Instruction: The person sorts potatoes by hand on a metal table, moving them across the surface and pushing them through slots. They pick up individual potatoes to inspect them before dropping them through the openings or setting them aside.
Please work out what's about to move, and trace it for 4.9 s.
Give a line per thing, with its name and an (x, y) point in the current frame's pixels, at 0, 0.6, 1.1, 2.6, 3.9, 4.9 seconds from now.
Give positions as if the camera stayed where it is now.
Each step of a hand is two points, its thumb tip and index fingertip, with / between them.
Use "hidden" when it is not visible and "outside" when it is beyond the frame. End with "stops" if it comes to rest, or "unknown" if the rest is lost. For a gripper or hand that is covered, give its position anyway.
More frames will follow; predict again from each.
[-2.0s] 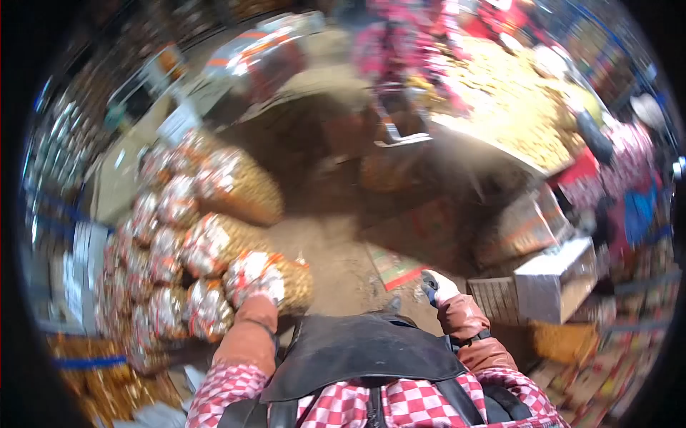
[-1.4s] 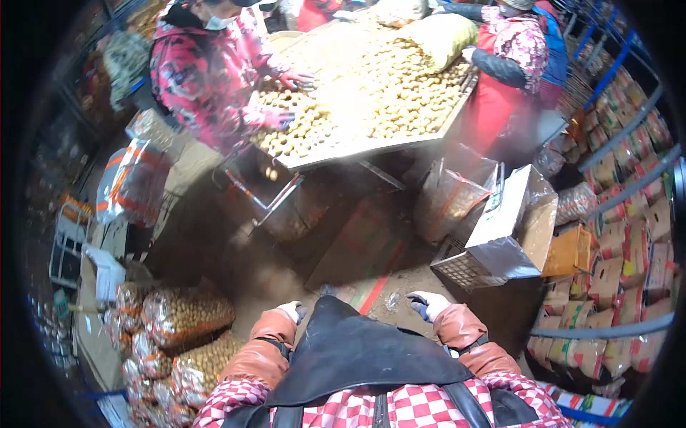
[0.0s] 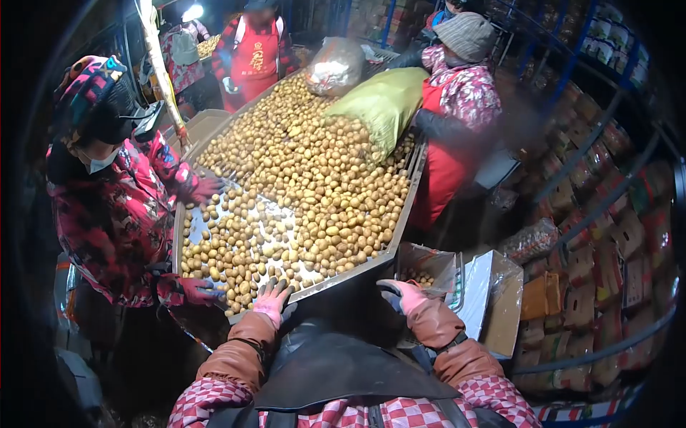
heap of small yellow potatoes: (273, 246) (273, 246) (286, 259) (268, 244) (276, 267) (278, 259)
left hand: (298, 307)/(294, 288) (294, 304)/(291, 293) (286, 301)/(285, 289) (289, 233)/(284, 229) (268, 256)/(261, 247) (276, 253)/(264, 242)
right hand: (386, 295)/(383, 283) (374, 274)/(371, 263) (333, 257)/(329, 223) (307, 238)/(303, 231) (370, 233)/(368, 227) (405, 250)/(407, 236)

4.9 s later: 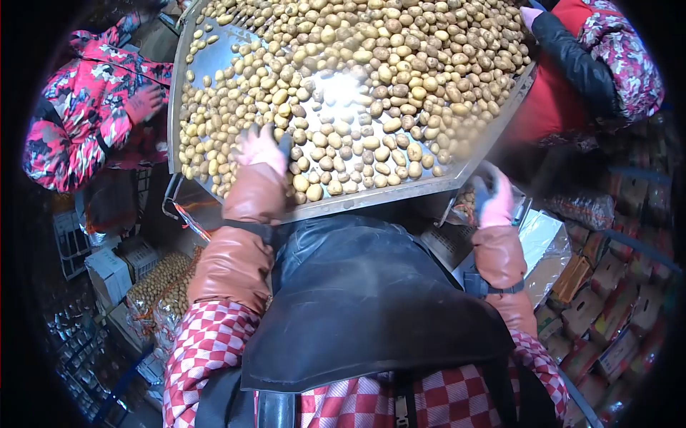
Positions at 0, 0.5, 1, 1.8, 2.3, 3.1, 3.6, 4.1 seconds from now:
heap of small yellow potatoes: (300, 139) (254, 152) (242, 155) (288, 141) (300, 132) (291, 136) (287, 141) (279, 153)
left hand: (296, 138)/(280, 121) (262, 164)/(244, 151) (252, 162)/(240, 150) (270, 149)/(253, 134) (318, 132)/(313, 108) (285, 139)/(273, 121) (302, 131)/(297, 112) (326, 178)/(322, 156)
right hand: (477, 181)/(487, 164) (425, 165)/(430, 144) (365, 96)/(369, 73) (419, 121)/(428, 100) (377, 117)/(367, 101) (441, 125)/(433, 119) (502, 183)/(507, 171) (446, 168)/(448, 136)

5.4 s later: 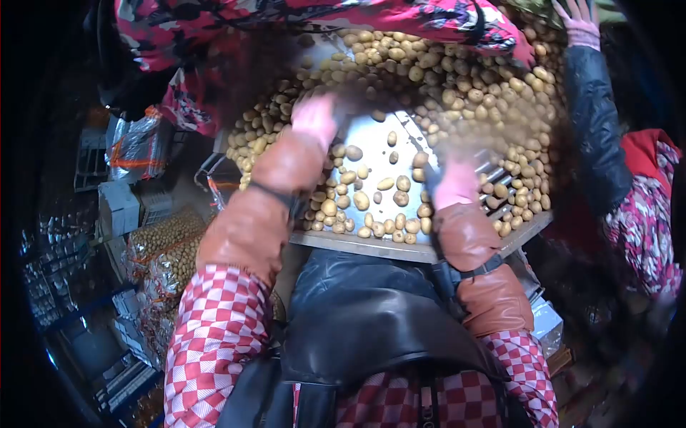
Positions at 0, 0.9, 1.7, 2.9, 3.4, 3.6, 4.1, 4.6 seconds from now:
heap of small yellow potatoes: (322, 150) (325, 171) (334, 159) (306, 161) (300, 135) (320, 121) (299, 151) (288, 155)
left hand: (342, 108)/(339, 92) (380, 209)/(382, 188) (328, 157)/(320, 141) (373, 210)/(373, 185) (309, 133)/(307, 123) (354, 88)/(345, 67) (322, 175)/(308, 162) (309, 180)/(303, 160)
right hand: (434, 171)/(455, 148) (462, 224)/(472, 202) (379, 208)/(382, 176) (469, 223)/(473, 210) stops

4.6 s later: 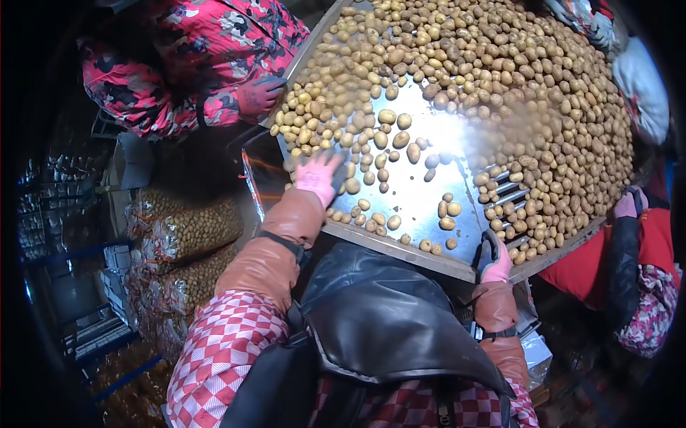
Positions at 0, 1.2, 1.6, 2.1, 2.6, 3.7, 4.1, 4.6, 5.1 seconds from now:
heap of small yellow potatoes: (338, 144) (385, 156) (407, 164) (410, 171) (414, 159) (389, 175) (383, 181) (362, 173) (381, 155)
left hand: (353, 173)/(351, 153) (367, 204)/(373, 183) (373, 202)/(376, 187) (397, 225)/(406, 200) (405, 149)/(396, 117) (368, 198)/(372, 175) (407, 216)/(409, 177) (358, 187)/(353, 164) (427, 173)/(429, 144)
right hand: (489, 241)/(494, 231) (473, 133)/(473, 115) (488, 158)/(503, 144) (458, 222)/(461, 195) (487, 247)/(492, 233) (490, 239)/(495, 229) (448, 239)/(456, 208) (471, 215)/(481, 193) (441, 224)/(440, 204)

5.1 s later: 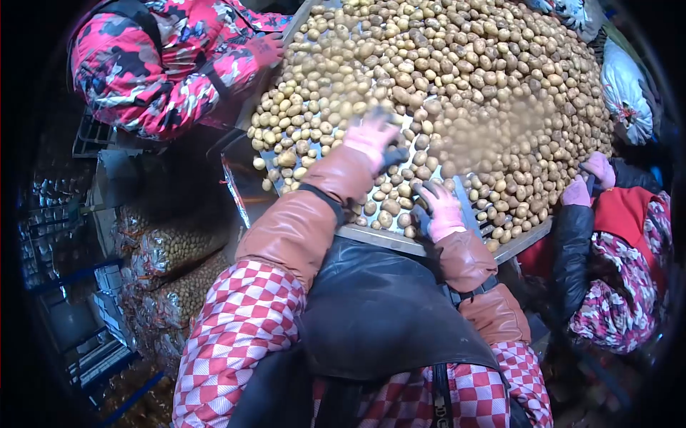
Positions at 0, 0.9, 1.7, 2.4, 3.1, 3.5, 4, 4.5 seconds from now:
heap of small yellow potatoes: (359, 144) (354, 149) (370, 167) (381, 144) (392, 155) (383, 149) (395, 148) (398, 159)
left hand: (405, 158)/(405, 131) (347, 149)/(341, 136) (357, 172)/(347, 149) (419, 147)/(431, 131) (421, 127)/(424, 118) (422, 203)/(433, 187) (381, 194)/(389, 175) (381, 193)/(388, 174)
right hand: (424, 207)/(421, 187) (428, 166)/(438, 140) (426, 214)/(428, 183) (454, 172)/(469, 156) (458, 216)/(464, 199) (503, 251)/(507, 243) (468, 184)/(496, 176) (474, 177)/(479, 159)

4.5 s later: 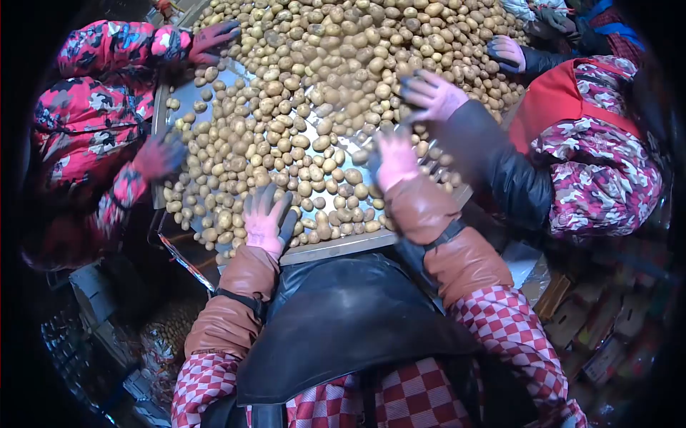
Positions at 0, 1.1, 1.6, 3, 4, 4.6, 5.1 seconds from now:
heap of small yellow potatoes: (295, 177) (295, 190) (302, 194) (306, 191) (270, 190) (250, 196) (273, 187)
left hand: (296, 215)/(292, 196) (295, 212)/(294, 194) (295, 212)/(294, 193) (294, 211)/(296, 195) (263, 205)/(256, 192) (312, 223)/(303, 199) (276, 179)/(272, 165)
right hand: (381, 154)/(379, 133) (386, 125)/(398, 112) (378, 122)/(362, 133) (357, 195)/(357, 180) (405, 182)/(404, 164) (306, 181)/(284, 161) (365, 210)/(377, 169)

